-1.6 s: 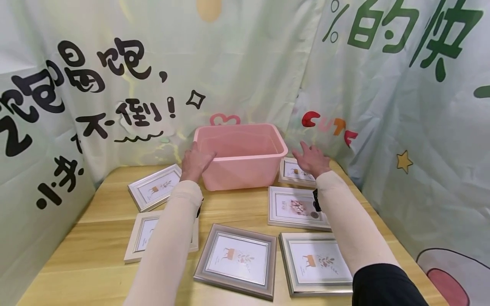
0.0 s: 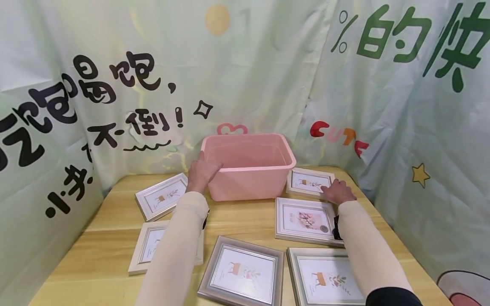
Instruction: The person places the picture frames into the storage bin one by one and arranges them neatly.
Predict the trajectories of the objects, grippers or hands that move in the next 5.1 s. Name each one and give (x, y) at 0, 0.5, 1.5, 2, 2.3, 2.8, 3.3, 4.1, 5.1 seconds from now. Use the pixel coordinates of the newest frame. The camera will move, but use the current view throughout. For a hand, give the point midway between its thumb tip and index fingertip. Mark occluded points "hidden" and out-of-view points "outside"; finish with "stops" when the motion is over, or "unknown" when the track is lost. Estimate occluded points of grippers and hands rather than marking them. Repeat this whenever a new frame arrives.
small cream picture frame with deer print: (311, 183) (311, 183) (311, 183) (309, 182) (310, 182) (311, 181) (311, 178) (309, 174) (313, 161)
right hand: (335, 185) (337, 193) (341, 195) (340, 196) (340, 193) (342, 182) (335, 180) (336, 167) (340, 151)

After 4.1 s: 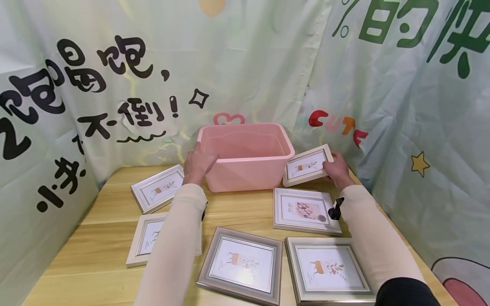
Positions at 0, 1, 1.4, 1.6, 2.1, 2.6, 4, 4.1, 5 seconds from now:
small cream picture frame with deer print: (309, 166) (313, 152) (316, 140) (316, 135) (319, 121) (320, 116) (299, 119) (297, 120) (289, 129)
right hand: (335, 158) (339, 141) (344, 127) (344, 122) (349, 106) (351, 100) (327, 102) (325, 103) (312, 113)

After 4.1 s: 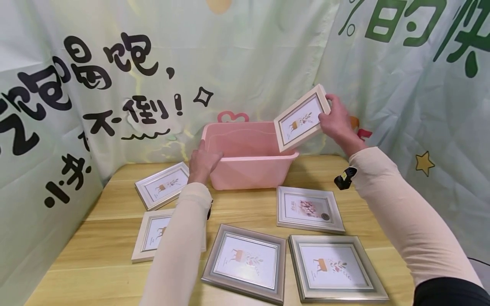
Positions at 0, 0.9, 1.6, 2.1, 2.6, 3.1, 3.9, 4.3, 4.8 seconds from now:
small cream picture frame with deer print: (302, 119) (293, 127) (289, 132) (286, 136) (283, 139) (279, 141) stops
right hand: (330, 102) (317, 112) (310, 117) (304, 121) (298, 126) (294, 130) (291, 134) stops

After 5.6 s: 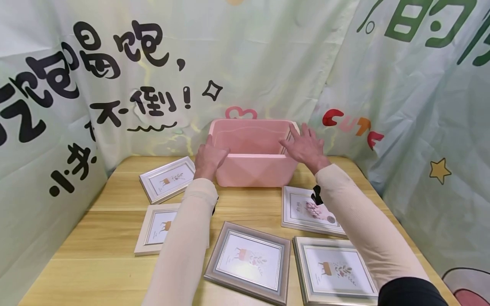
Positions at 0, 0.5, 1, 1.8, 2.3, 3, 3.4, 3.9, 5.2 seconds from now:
right hand: (290, 130) (290, 132) (295, 135) (305, 140) (306, 149) (313, 163) (319, 174) (323, 185) (333, 200)

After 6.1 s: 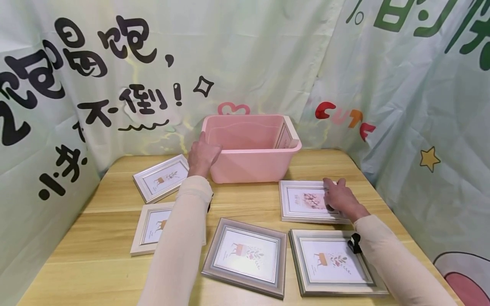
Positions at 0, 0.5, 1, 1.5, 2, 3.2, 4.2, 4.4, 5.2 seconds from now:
white picture frame with pink flower print: (314, 201) (314, 200) (315, 197) (315, 194) (316, 190) (316, 185) (323, 174) (325, 171) (330, 152)
right hand: (331, 188) (324, 187) (324, 184) (326, 179) (327, 171) (327, 156) (333, 141) (334, 138) (345, 117)

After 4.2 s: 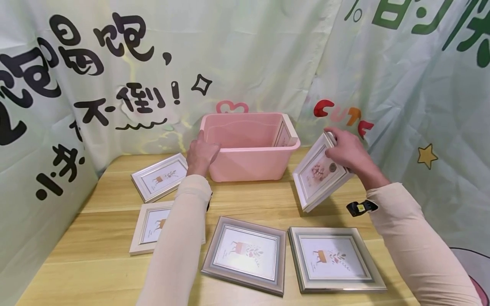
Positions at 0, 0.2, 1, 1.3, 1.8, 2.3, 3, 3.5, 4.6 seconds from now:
white picture frame with pink flower print: (322, 172) (324, 169) (329, 150) (333, 143) (334, 128) (332, 118) (326, 107) (312, 104) (295, 112)
right hand: (332, 139) (333, 136) (343, 115) (348, 105) (355, 91) (357, 79) (351, 68) (336, 67) (310, 79)

